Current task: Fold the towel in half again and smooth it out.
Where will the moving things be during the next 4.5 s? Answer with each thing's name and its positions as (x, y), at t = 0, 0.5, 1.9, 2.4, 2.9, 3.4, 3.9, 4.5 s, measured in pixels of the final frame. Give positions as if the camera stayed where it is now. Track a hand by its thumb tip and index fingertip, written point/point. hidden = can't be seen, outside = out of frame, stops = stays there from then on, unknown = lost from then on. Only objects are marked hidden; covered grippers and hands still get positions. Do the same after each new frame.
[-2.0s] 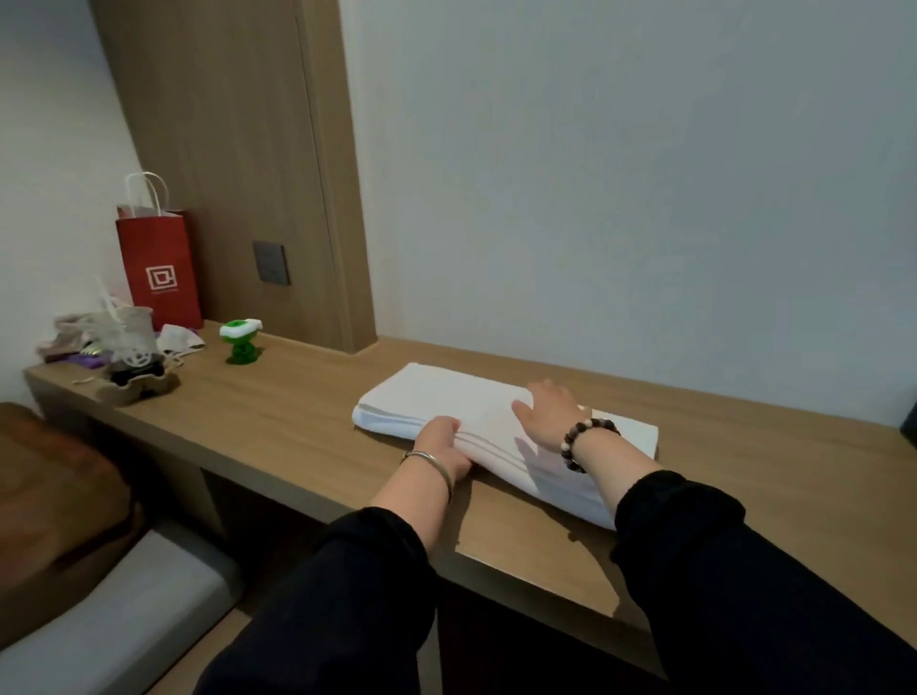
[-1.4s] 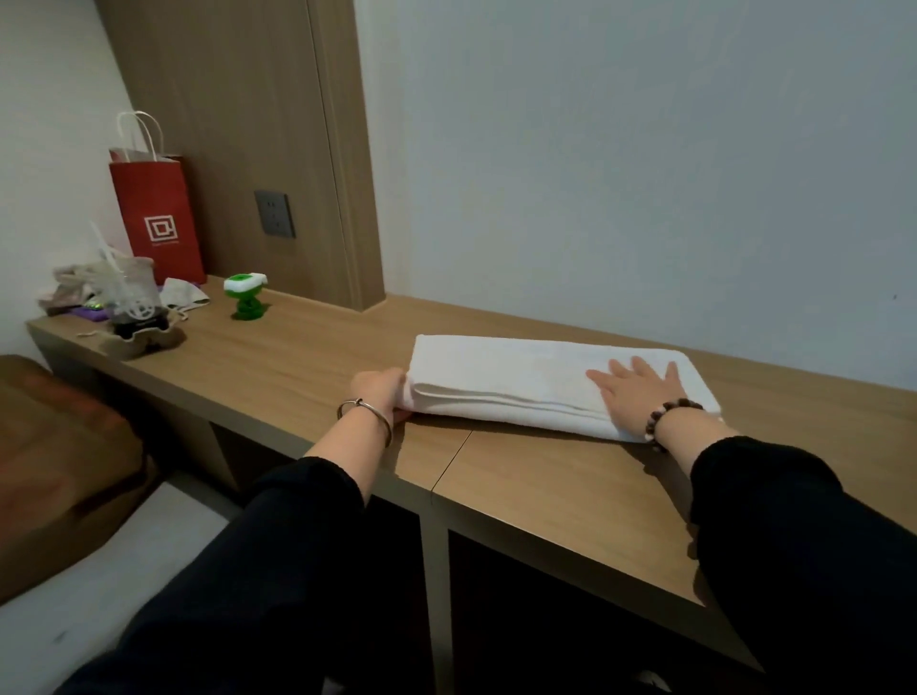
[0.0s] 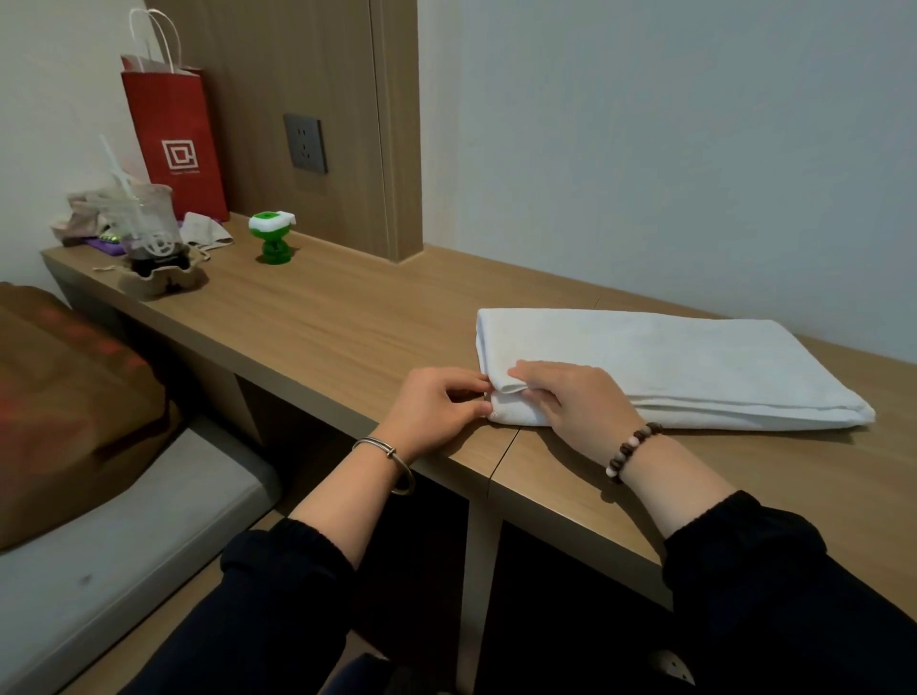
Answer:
folded white towel: (662, 368) (666, 370) (661, 372) (598, 367) (590, 365) (590, 364) (581, 363) (580, 362)
left hand: (485, 405)/(489, 382) (486, 404)/(492, 391) (520, 396)/(520, 404) (599, 398)/(598, 357) (595, 402)/(600, 356) (603, 398)/(611, 397) (614, 395)/(616, 393) (608, 406)/(614, 407)
right hand: (519, 382)/(507, 362) (519, 402)/(521, 401) (702, 396)/(681, 398) (635, 410)/(622, 407) (800, 391)/(792, 374) (753, 388)/(749, 382) (766, 364)/(759, 360) (765, 372)/(764, 365)

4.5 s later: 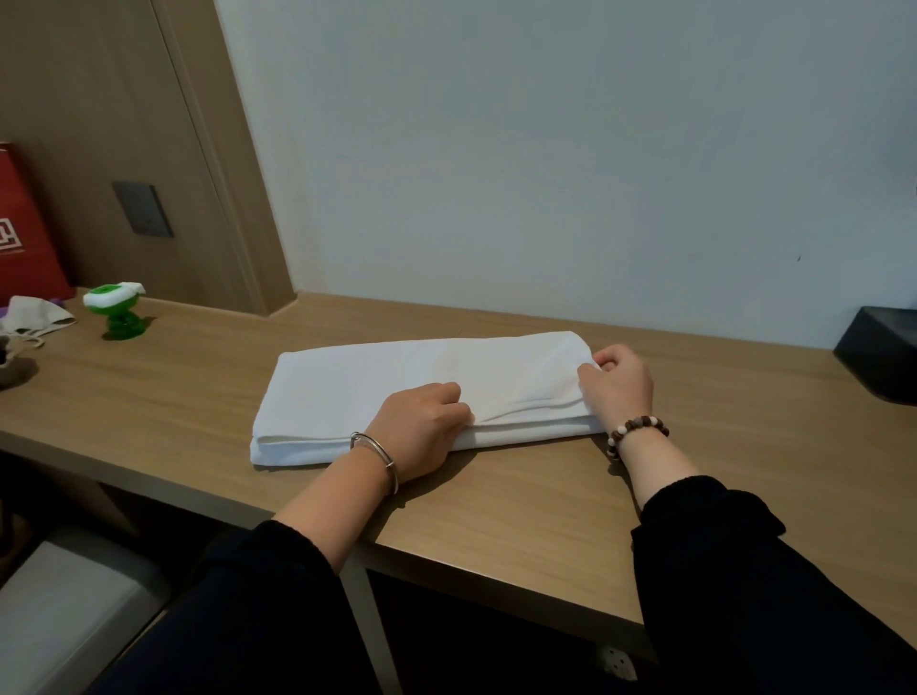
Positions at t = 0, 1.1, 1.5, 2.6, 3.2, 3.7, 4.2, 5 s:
left hand: (457, 429)/(460, 429) (479, 413)/(469, 418) (478, 414)/(468, 419) (446, 420)/(449, 424) (459, 431)/(454, 433) (457, 427)/(486, 415) (462, 425)/(490, 412) (398, 442)/(418, 425)
right hand: (590, 370)/(588, 364) (590, 407)/(618, 414) (580, 401)/(614, 421) (603, 394)/(603, 406) (607, 401)/(615, 417) (558, 409)/(555, 411) (566, 362)/(573, 392) (496, 378)/(509, 351)

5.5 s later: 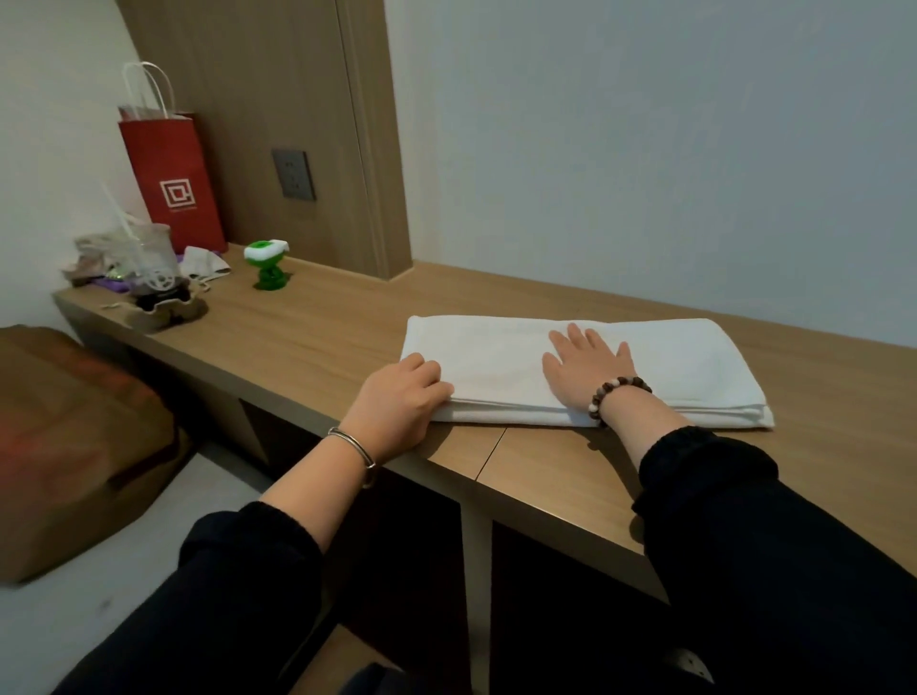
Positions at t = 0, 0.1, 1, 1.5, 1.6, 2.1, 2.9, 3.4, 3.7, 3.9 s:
left hand: (421, 410)/(434, 402) (414, 410)/(430, 404) (511, 352)/(506, 328) (461, 351)/(440, 329) (458, 349)/(438, 327) (508, 370)/(500, 341) (458, 366)/(432, 353) (533, 347)/(530, 325) (488, 345)/(478, 322) (472, 344)/(453, 323)
right hand: (547, 352)/(552, 329) (549, 353)/(558, 329) (567, 347)/(571, 325) (653, 339)/(676, 328) (654, 337)/(675, 323) (628, 371)/(636, 344) (675, 376)/(697, 359) (578, 349)/(582, 326) (641, 345)/(653, 328) (648, 343)/(664, 331)

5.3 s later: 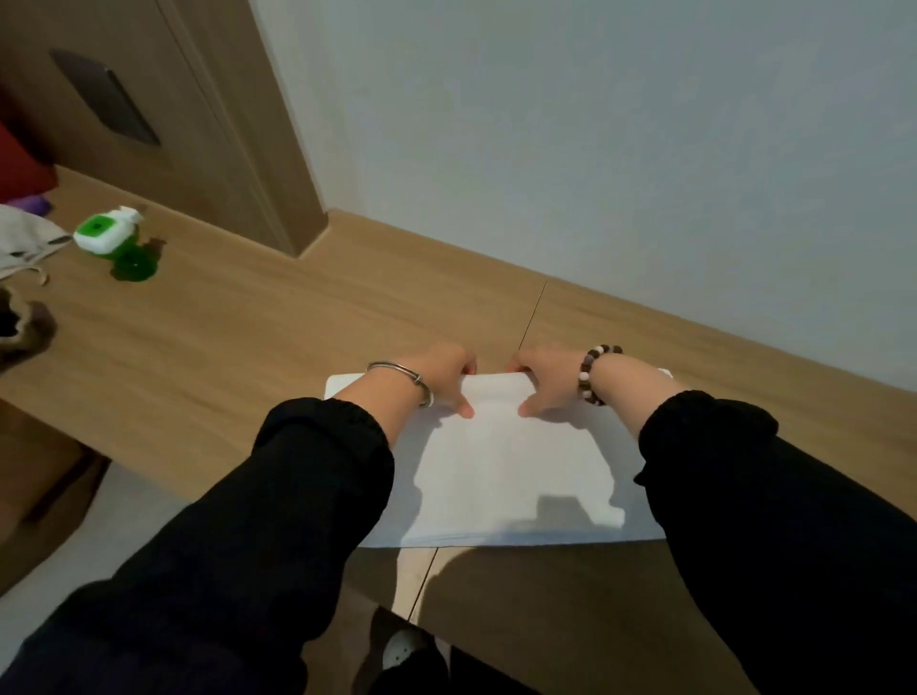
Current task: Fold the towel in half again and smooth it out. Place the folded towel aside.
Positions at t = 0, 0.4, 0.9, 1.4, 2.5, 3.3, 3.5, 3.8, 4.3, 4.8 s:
folded white towel: (509, 459) (510, 458) (496, 449) (278, 404) outside hidden hidden hidden hidden outside
left hand: (466, 416)/(467, 381) (469, 424)/(461, 396) (430, 430)/(440, 401) (209, 412)/(215, 391) outside unknown
right hand: (513, 409)/(515, 379) (522, 416)/(532, 402) (534, 412)/(531, 395) (335, 366)/(343, 350) outside outside unknown

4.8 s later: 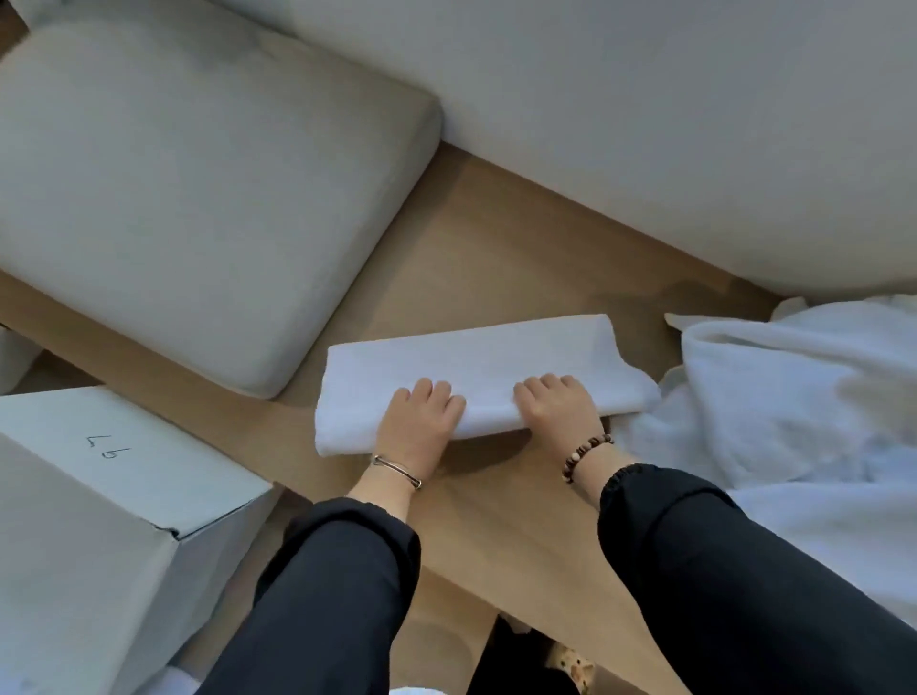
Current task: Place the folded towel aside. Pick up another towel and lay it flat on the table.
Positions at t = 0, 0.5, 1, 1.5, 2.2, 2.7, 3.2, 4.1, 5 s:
folded white towel: (480, 378) (469, 400) (485, 387) (496, 387) (496, 387) (496, 387) (496, 387) hidden hidden
loose white towel: (838, 545) (838, 545) (838, 545) (838, 545) (838, 545) outside outside hidden hidden
left hand: (424, 418)/(438, 418) (466, 419)/(461, 377) (501, 402)/(485, 358) (547, 410)/(535, 359) (839, 483)/(808, 431) outside outside unknown
right hand: (553, 415)/(536, 411) (518, 449)/(503, 418) (542, 393)/(550, 347) (577, 393)/(586, 343) outside outside outside unknown

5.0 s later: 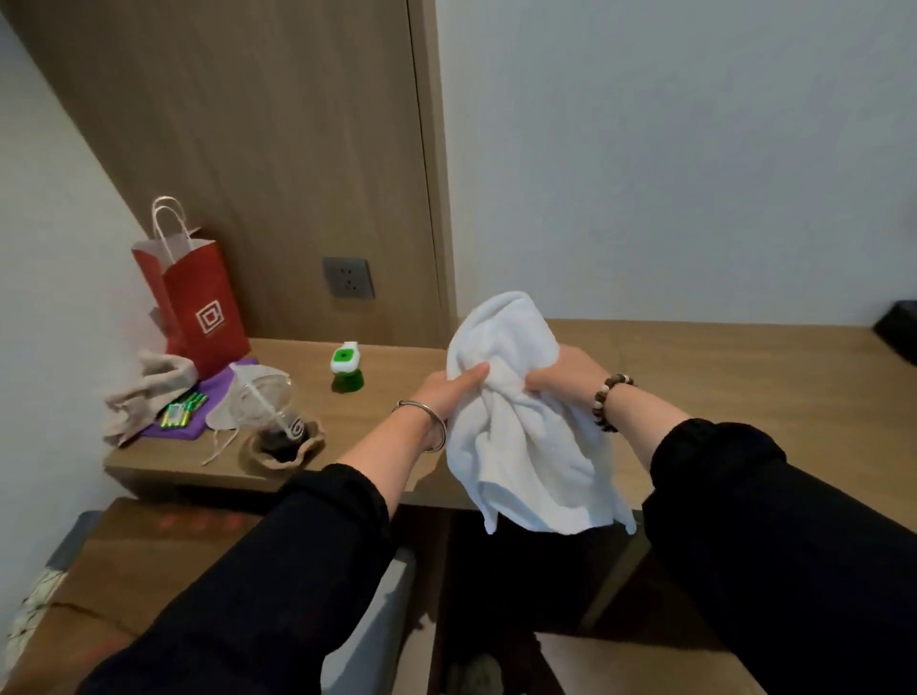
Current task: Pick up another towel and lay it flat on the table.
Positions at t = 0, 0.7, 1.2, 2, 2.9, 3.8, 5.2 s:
loose white towel: (523, 418) (623, 403) (621, 400) (618, 399) (622, 401) (610, 425) (594, 387)
left hand: (491, 369)/(489, 381) (587, 399)/(576, 366) (645, 420)/(604, 384) (665, 454)/(624, 427) (607, 409)/(599, 392) (609, 413)/(619, 429) (667, 421)/(639, 392)
right hand: (526, 383)/(532, 379) (658, 394)/(654, 360) (652, 407)/(644, 368) (674, 422)/(659, 408) (679, 391)/(671, 368) (685, 425)/(678, 422) (758, 343)/(755, 328)

